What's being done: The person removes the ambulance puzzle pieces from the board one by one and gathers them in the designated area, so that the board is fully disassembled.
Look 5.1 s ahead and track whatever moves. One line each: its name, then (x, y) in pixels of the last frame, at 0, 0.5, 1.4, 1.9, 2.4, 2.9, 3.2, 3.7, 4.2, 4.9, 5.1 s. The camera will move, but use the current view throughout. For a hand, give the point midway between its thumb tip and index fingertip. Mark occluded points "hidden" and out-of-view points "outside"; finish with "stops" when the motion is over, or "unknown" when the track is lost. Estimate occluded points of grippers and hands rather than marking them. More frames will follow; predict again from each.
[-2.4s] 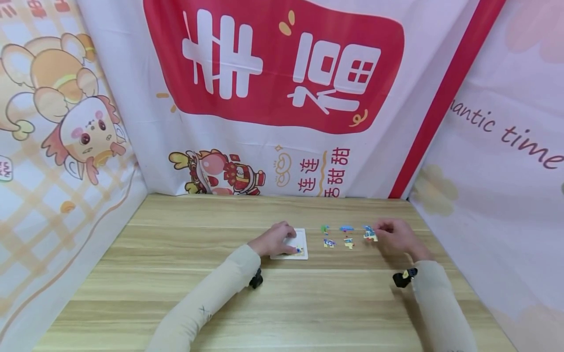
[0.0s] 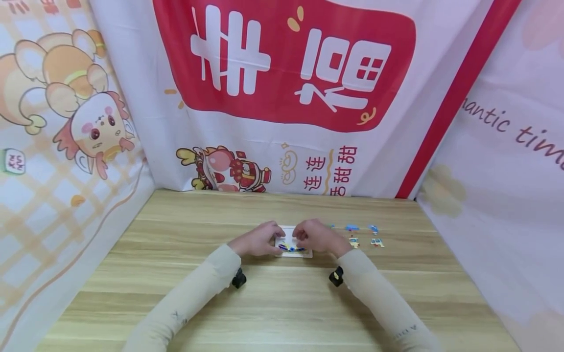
yellow corner puzzle piece with dark blue stripe: (283, 247) (284, 247) (283, 245) (284, 247) (286, 244) (323, 244) (338, 249) (339, 255) stops
right hand: (291, 240) (284, 245) (282, 244) (280, 242) (284, 237) (320, 237) (337, 242) (335, 249) (328, 243) (292, 247) (292, 249)

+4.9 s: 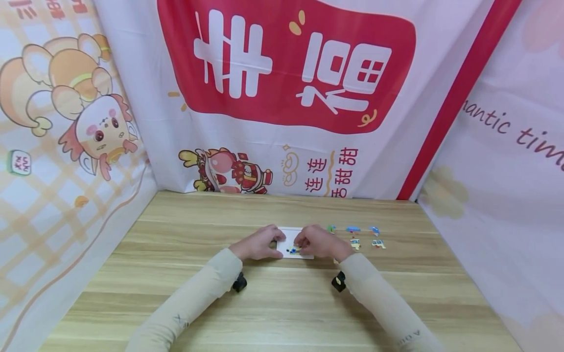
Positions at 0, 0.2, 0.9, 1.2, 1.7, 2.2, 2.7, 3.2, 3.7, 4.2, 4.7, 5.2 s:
yellow and blue edge puzzle piece: (293, 251) (293, 251) (294, 251) (294, 251) (297, 251) (333, 252) (361, 257) stops
right hand: (294, 249) (294, 250) (294, 249) (292, 247) (297, 246) (332, 247) (360, 251) (357, 254) (347, 250) (312, 248) (299, 247) (299, 249)

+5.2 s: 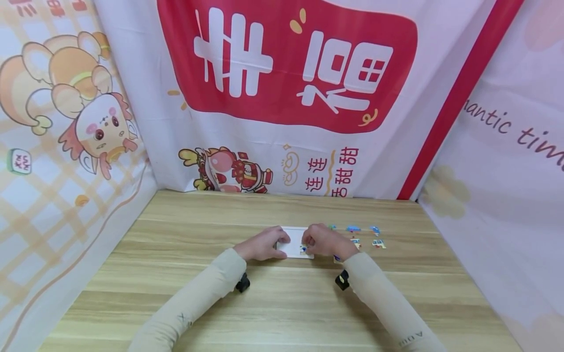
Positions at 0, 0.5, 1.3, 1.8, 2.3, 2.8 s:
cream corner puzzle piece with wheel: (304, 249) (304, 248) (323, 242) (375, 242) (386, 258) (383, 257)
right hand: (300, 248) (301, 242) (321, 235) (371, 234) (381, 249) (377, 251)

